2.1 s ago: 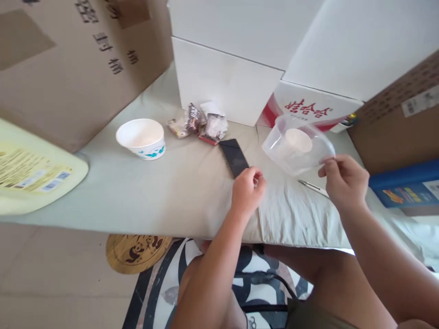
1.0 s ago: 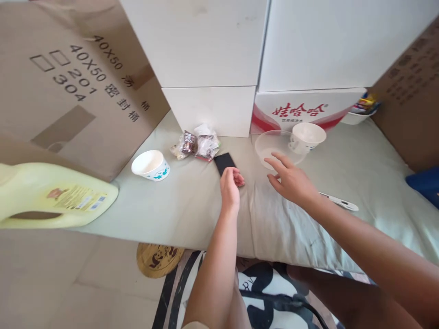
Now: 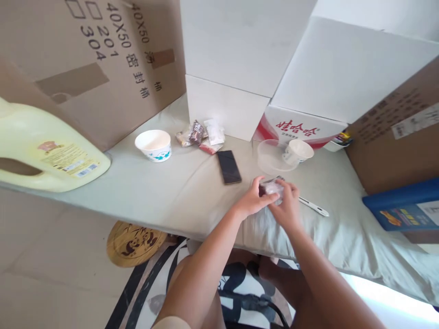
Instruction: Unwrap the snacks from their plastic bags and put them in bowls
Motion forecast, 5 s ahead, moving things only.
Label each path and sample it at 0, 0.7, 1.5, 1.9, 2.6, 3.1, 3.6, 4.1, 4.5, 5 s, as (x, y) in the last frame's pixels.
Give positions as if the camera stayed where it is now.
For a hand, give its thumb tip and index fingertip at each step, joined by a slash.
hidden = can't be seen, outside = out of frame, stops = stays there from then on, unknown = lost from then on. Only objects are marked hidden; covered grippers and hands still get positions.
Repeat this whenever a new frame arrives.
brown cocoa snack packet: (271, 189) (280, 191) (272, 193) (273, 196) (271, 193) (279, 195) (281, 197) (290, 202) (285, 202) (288, 205)
clear plastic wrap: (272, 188) (280, 192) (273, 195) (273, 197) (271, 195) (281, 196) (284, 197) (285, 197) (279, 197) (279, 201)
white utility knife: (314, 207) (300, 189) (289, 200) (285, 205) (291, 203) (316, 198) stops
left hand: (275, 190)/(265, 176) (284, 192)/(274, 187) (273, 192)/(266, 186) (273, 192)/(268, 188) (269, 190)/(264, 185) (276, 196)/(270, 182) (278, 195)/(277, 194) (259, 184)/(253, 177) (269, 185)/(263, 186) (267, 170)/(255, 177)
right hand: (267, 193)/(275, 177) (307, 192)/(300, 186) (294, 200)/(290, 197) (290, 207)/(280, 198) (298, 203)/(291, 201) (292, 205)/(286, 196) (300, 205)/(295, 194) (328, 200)/(325, 192) (295, 206)/(290, 195) (302, 220)/(293, 222)

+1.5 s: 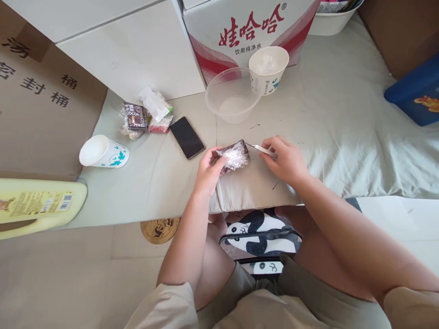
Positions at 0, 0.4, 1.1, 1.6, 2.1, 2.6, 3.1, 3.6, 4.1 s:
brown cocoa snack packet: (232, 156) (233, 159) (230, 157) (241, 155) (244, 156) (257, 157) (255, 158) (250, 163) (246, 166)
clear plastic wrap: (233, 158) (234, 160) (230, 159) (243, 156) (247, 155) (251, 154) (243, 157) (235, 164) (240, 162)
white utility knife: (264, 151) (257, 160) (266, 154) (296, 136) stops
left hand: (229, 155)/(224, 150) (228, 156)/(226, 152) (222, 156)/(220, 151) (234, 158)/(229, 143) (238, 156)/(238, 154) (210, 154)/(202, 148) (223, 149)/(216, 153) (206, 135)/(200, 148) (227, 172)/(217, 168)
right hand: (262, 152)/(259, 149) (256, 164)/(245, 157) (269, 153)/(264, 153) (256, 162)/(248, 153) (266, 157)/(259, 146) (301, 136)/(298, 126) (265, 159)/(259, 147) (265, 178)/(260, 180) (271, 173)/(264, 153)

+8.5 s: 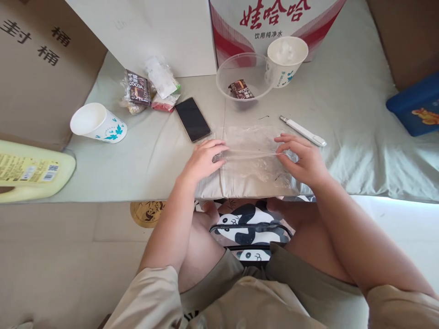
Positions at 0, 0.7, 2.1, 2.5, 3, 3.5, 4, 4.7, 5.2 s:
clear plastic wrap: (251, 153) (253, 151) (245, 152) (246, 153) (245, 155) (245, 157) (245, 158) (252, 164) (244, 160)
left hand: (223, 159)/(228, 149) (208, 135)/(211, 141) (212, 147)/(197, 125) (221, 141)/(206, 120) (219, 146)/(212, 143) (216, 140)/(212, 136) (213, 142)/(207, 134) (212, 146)/(208, 133) (225, 149)/(218, 134)
right hand: (279, 155)/(277, 157) (302, 137)/(307, 128) (285, 164)/(284, 165) (285, 165)/(283, 168) (285, 165)/(284, 168) (284, 164)/(282, 168) (292, 172)/(285, 175) (296, 133)/(297, 136) (281, 162)/(273, 159)

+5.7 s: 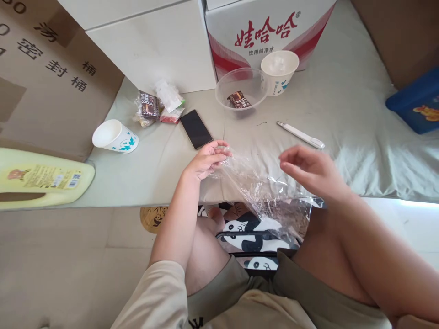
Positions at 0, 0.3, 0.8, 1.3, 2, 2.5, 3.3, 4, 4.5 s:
clear plastic wrap: (264, 192) (259, 184) (257, 159) (256, 168) (256, 158) (263, 144) (262, 152) (270, 51) hidden
left hand: (229, 159)/(227, 147) (233, 144)/(237, 138) (252, 155)/(253, 150) (242, 153)/(240, 150) (248, 155)/(244, 143) (246, 145)/(240, 142) (265, 155)/(261, 147) (265, 62)/(264, 63) unknown
right hand: (274, 172)/(270, 167) (253, 183)/(258, 181) (255, 152)/(261, 153) (270, 147)/(273, 147) (269, 147)/(272, 134) (286, 144)/(280, 140) (265, 154)/(262, 153) (271, 142)/(265, 147) (265, 138)/(260, 142)

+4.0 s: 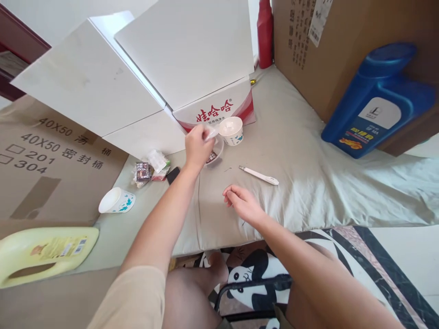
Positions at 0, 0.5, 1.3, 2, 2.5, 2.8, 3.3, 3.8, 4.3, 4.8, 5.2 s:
white and green snack packet: (158, 161) (158, 161) (159, 163) (160, 165) (145, 170) (220, 205) (222, 207) (220, 204) (221, 201) stops
clear plastic wrap: (156, 159) (156, 159) (158, 161) (159, 163) (144, 168) (222, 204) (223, 206) (219, 200) (221, 200) stops
right hand: (228, 194)/(224, 199) (224, 190)/(220, 194) (225, 206)/(220, 202) (207, 208)/(204, 208) (214, 211)/(212, 208) (233, 199)/(231, 178) (237, 200)/(231, 200) (221, 214)/(213, 195) (230, 214)/(227, 204) (226, 201)/(221, 193) (225, 201)/(224, 202)

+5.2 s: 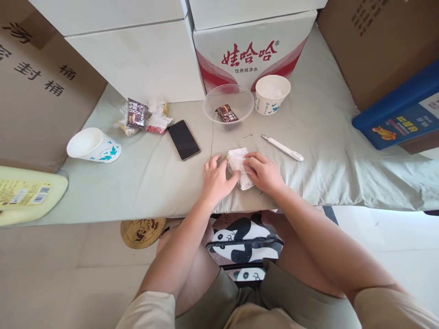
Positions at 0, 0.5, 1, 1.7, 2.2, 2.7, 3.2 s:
white utility knife: (283, 148) (283, 148) (279, 147) (262, 154) (266, 147) stops
white and green snack packet: (241, 167) (229, 156) (223, 152) (198, 143) (227, 159) (229, 167) (229, 173)
clear plastic wrap: (241, 167) (229, 156) (223, 152) (200, 144) (226, 157) (223, 163) (213, 164)
left hand: (237, 171)/(229, 160) (227, 156)/(226, 152) (226, 157)/(218, 150) (208, 149)/(190, 142) (221, 155)/(209, 146) (202, 160)/(196, 150) (200, 174)/(199, 159)
right hand: (245, 167)/(241, 168) (239, 172)/(228, 162) (283, 150)/(284, 142) (263, 160)/(264, 171) (259, 161)/(256, 149) (249, 173)/(245, 158) (242, 176)/(236, 172)

